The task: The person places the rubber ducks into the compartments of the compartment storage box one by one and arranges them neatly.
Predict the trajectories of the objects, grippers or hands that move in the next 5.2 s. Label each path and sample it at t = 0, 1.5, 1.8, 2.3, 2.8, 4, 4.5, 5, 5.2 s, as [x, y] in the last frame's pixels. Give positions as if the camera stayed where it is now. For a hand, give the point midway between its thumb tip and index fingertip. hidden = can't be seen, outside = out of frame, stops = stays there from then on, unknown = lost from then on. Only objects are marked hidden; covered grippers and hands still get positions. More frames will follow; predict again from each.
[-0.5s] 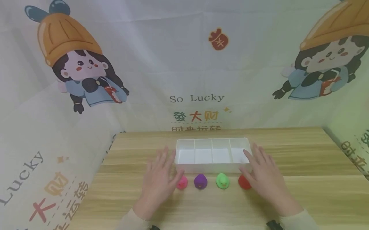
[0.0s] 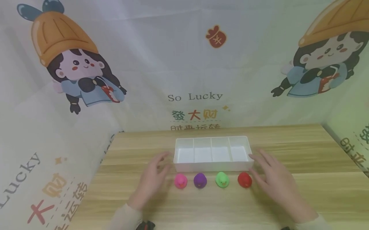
red rubber duck: [245, 180] [245, 180] [246, 180] [245, 179] [243, 176] [231, 163] [226, 159] [217, 156] [214, 155]
right hand: [240, 159] [237, 178] [238, 177] [238, 176] [234, 174] [224, 162] [220, 158] [211, 155] [208, 153]

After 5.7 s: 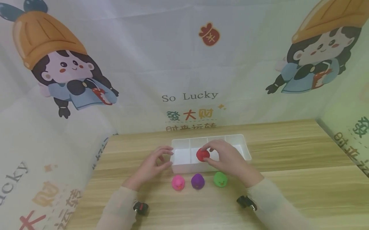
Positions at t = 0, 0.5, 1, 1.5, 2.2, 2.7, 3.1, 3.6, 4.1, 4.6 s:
red rubber duck: [203, 155] [196, 154] [191, 154] [186, 152] [182, 153] [182, 155] stops
right hand: [197, 152] [191, 152] [185, 152] [182, 151] [178, 152] [177, 153] stops

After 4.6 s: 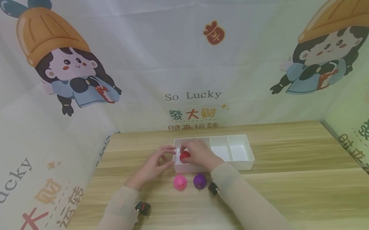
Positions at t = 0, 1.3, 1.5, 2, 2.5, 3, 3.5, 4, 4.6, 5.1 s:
right hand: [177, 153] [189, 150] [191, 151] [196, 154] [201, 158] [207, 160] [210, 167] [215, 173] [217, 178] [217, 178]

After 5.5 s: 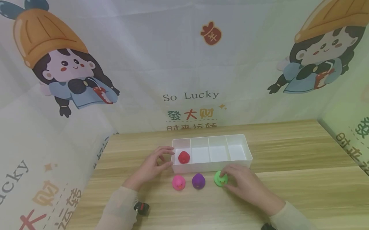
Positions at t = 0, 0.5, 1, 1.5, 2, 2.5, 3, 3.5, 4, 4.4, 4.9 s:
green rubber duck: [221, 179] [221, 178] [220, 176] [215, 172] [208, 166] [203, 157] [202, 153] [201, 153] [201, 155] stops
right hand: [216, 176] [215, 175] [213, 174] [209, 170] [204, 164] [198, 155] [197, 151] stops

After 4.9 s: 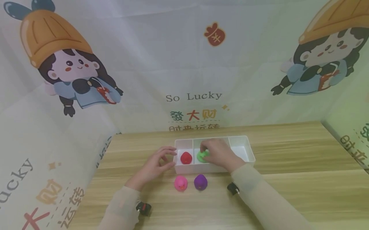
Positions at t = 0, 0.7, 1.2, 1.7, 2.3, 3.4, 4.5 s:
right hand: [197, 153] [196, 151] [196, 155] [198, 166] [197, 175] [194, 180] [193, 178]

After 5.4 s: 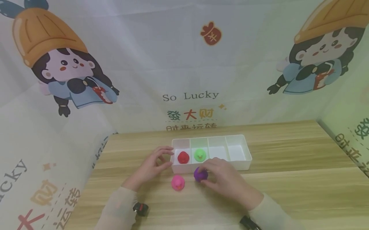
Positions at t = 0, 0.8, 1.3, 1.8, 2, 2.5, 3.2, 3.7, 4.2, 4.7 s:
purple rubber duck: [201, 174] [205, 166] [209, 161] [213, 157] [214, 155] [218, 152] stops
right hand: [194, 174] [200, 164] [203, 161] [207, 156] [208, 155] [211, 151] stops

